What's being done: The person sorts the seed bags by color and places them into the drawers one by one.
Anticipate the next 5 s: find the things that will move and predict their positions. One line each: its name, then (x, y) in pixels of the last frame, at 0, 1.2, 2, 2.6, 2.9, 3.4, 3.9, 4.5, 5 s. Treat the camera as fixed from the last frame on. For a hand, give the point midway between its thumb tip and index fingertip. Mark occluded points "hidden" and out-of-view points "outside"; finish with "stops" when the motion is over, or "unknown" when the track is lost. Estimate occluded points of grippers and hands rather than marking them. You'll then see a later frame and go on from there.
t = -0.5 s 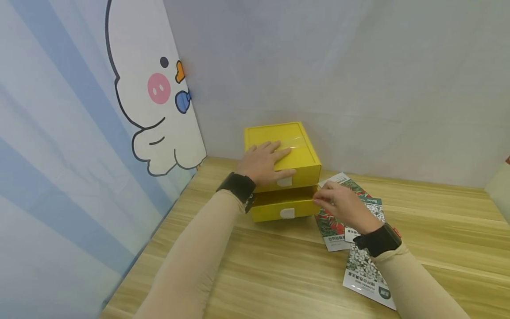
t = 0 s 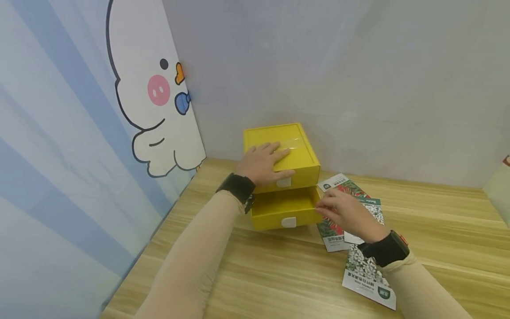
yellow drawer with white tab: (286, 209) (290, 221) stops
right hand: (310, 209) (317, 228) (320, 236) (350, 209) (371, 212) (372, 231) (367, 236) (365, 234) (366, 226)

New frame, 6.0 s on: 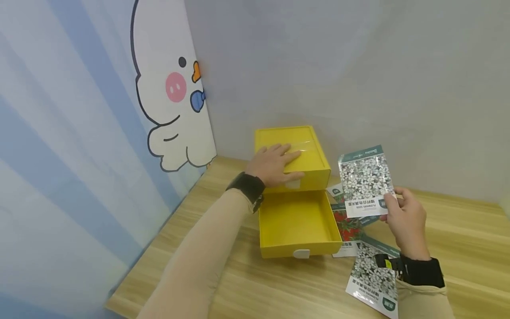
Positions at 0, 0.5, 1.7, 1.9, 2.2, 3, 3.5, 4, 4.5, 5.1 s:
white flower seed packet: (367, 182) (378, 176) (379, 176) (380, 178) (382, 181) (341, 211) (314, 219) (307, 219) (303, 219) (300, 218)
right hand: (376, 188) (391, 187) (394, 188) (390, 193) (387, 198) (352, 215) (324, 218) (314, 220) (309, 219) (310, 214)

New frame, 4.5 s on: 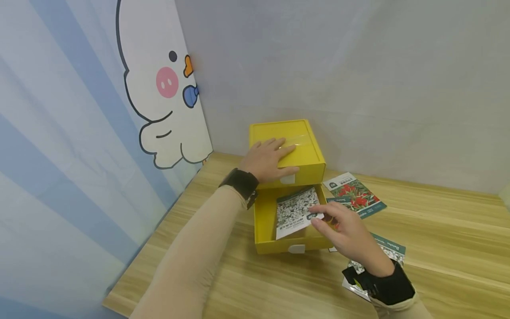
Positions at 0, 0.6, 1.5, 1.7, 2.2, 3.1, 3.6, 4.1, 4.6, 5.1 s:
white flower seed packet: (298, 213) (295, 212) (285, 216) stops
white flower seed packet: (382, 261) (382, 261) (382, 261) (382, 261) (382, 261) (382, 261) (382, 261) (382, 261) (372, 278) (371, 282)
right hand: (304, 213) (306, 208) (305, 213) (305, 214) (304, 215) (336, 205) (363, 223) (365, 237) (365, 242) (365, 246)

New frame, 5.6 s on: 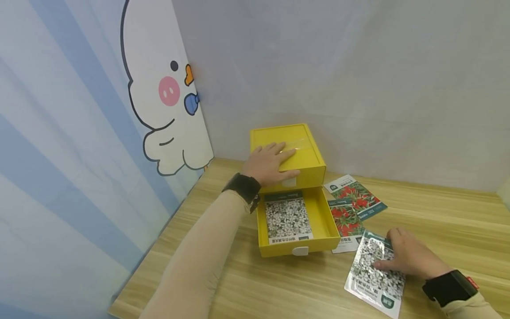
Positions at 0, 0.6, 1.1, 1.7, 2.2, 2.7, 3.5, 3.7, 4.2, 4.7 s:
white flower seed packet: (377, 274) (380, 268) (380, 268) (377, 270) (375, 262) (362, 247) (338, 239) (331, 237) (327, 231) (326, 231)
right hand: (370, 247) (377, 237) (377, 234) (374, 225) (376, 218) (371, 210) (349, 204) (342, 203) (328, 203) (334, 199)

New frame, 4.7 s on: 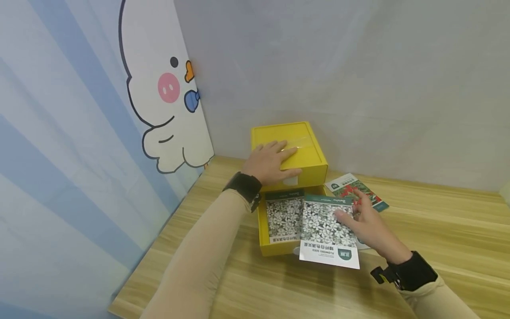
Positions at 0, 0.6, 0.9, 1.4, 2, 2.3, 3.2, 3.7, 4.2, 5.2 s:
white flower seed packet: (329, 230) (329, 231) (328, 231) (322, 217) (311, 223) (309, 220) (306, 214) (298, 215) stops
right hand: (336, 198) (344, 224) (342, 223) (340, 211) (329, 212) (324, 207) (323, 199) (322, 200) (325, 198) (338, 213)

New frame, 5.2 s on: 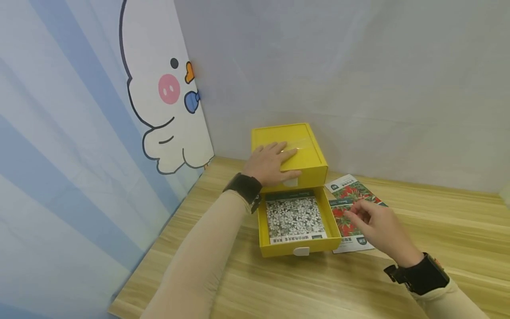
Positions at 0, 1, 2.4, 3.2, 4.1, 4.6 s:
yellow drawer with white tab: (298, 222) (298, 222) (296, 221) (295, 216) (290, 206) (289, 201)
right hand: (339, 214) (292, 247) (292, 244) (292, 233) (286, 214) (286, 202)

